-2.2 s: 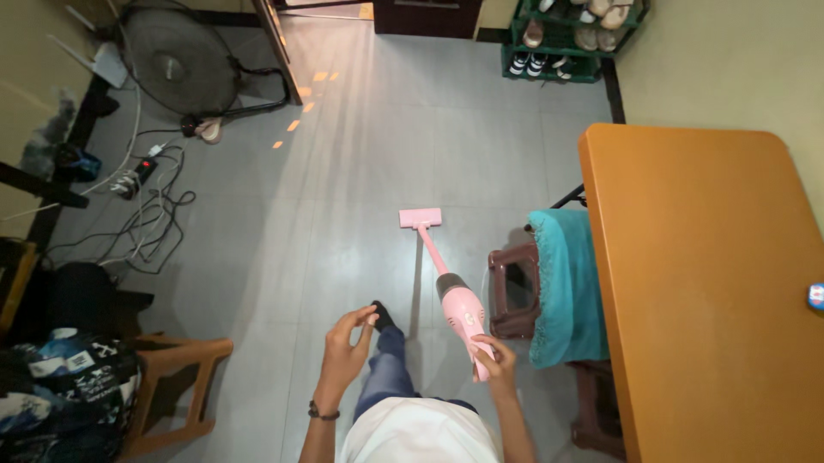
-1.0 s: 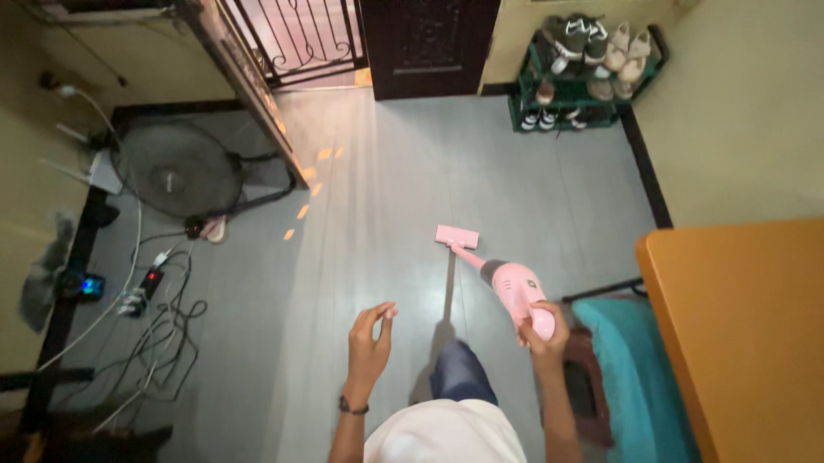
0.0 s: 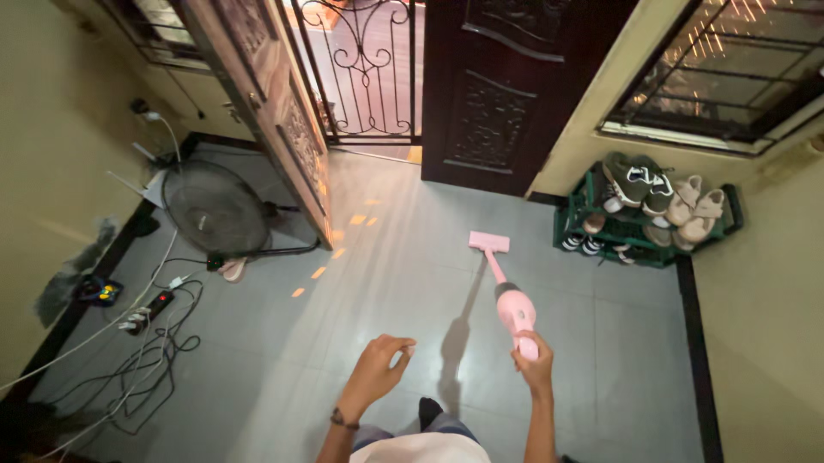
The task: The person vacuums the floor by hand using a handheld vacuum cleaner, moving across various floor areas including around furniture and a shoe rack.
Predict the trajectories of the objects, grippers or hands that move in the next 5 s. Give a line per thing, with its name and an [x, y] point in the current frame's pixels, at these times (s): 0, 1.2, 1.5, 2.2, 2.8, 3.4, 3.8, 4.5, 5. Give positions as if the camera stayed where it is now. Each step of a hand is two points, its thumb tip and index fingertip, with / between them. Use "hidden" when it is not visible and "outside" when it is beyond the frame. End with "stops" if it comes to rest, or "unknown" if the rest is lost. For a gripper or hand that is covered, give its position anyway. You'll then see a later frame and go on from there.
pink handheld stick vacuum cleaner: [510, 300] outside outside outside outside outside [575, 350] [607, 271] [622, 240]
left hand: [411, 353]/[413, 344] outside outside outside outside [357, 443]/[362, 431] [496, 365]/[512, 326] [561, 300]/[598, 270] [607, 257]/[630, 239]
right hand: [511, 348]/[515, 334] outside outside outside outside outside [562, 369]/[563, 364] [573, 286]/[593, 283] [562, 338]/[572, 343]

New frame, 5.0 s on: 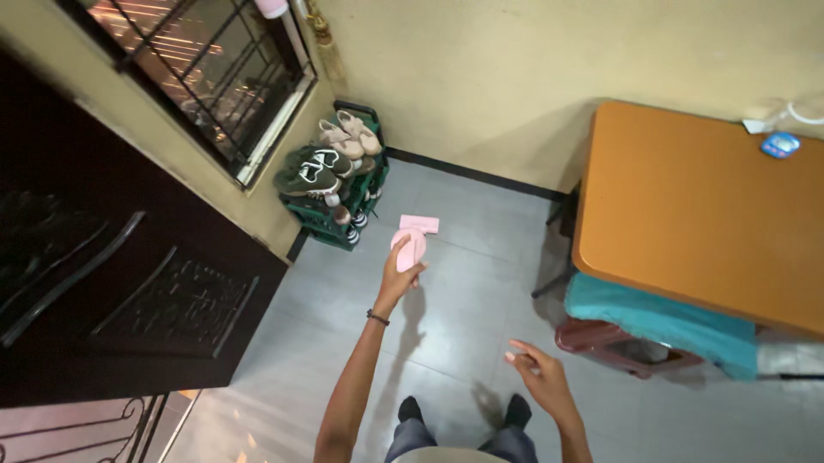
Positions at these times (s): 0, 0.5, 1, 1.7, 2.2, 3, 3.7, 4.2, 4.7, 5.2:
pink handheld stick vacuum cleaner: [409, 244] [434, 309] [485, 421] outside outside [437, 450] outside outside outside outside
left hand: [424, 266]/[409, 235] [445, 364]/[427, 325] outside/[480, 451] outside outside outside outside outside outside outside
right hand: [509, 357]/[511, 342] [530, 368]/[520, 357] [579, 424]/[568, 414] outside outside [538, 398]/[520, 379] [625, 457]/[597, 430] outside outside outside

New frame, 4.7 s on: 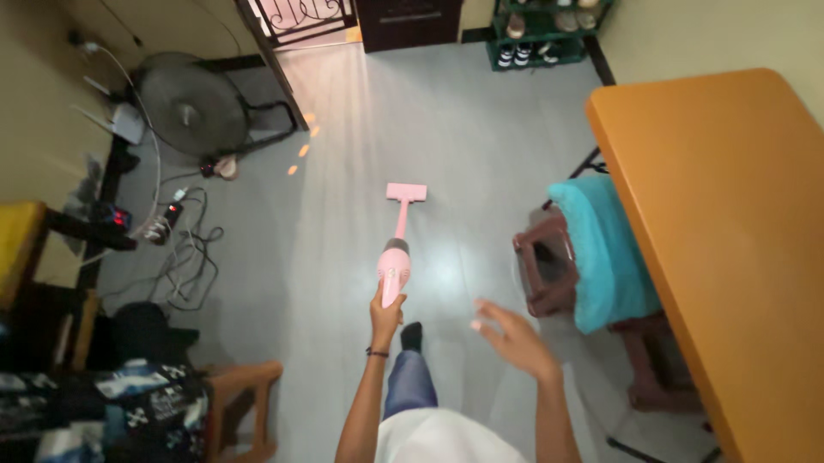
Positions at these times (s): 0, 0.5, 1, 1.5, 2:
pink handheld stick vacuum cleaner: [395, 255] [431, 340] [407, 319] [387, 225] [405, 125]
left hand: [403, 295]/[385, 275] [447, 399]/[425, 370] [415, 368]/[396, 341] [383, 255]/[372, 240] [400, 146]/[397, 143]
right hand: [475, 327]/[478, 302] outside/[572, 448] [507, 411]/[505, 380] [472, 253]/[476, 233] [484, 174]/[484, 165]

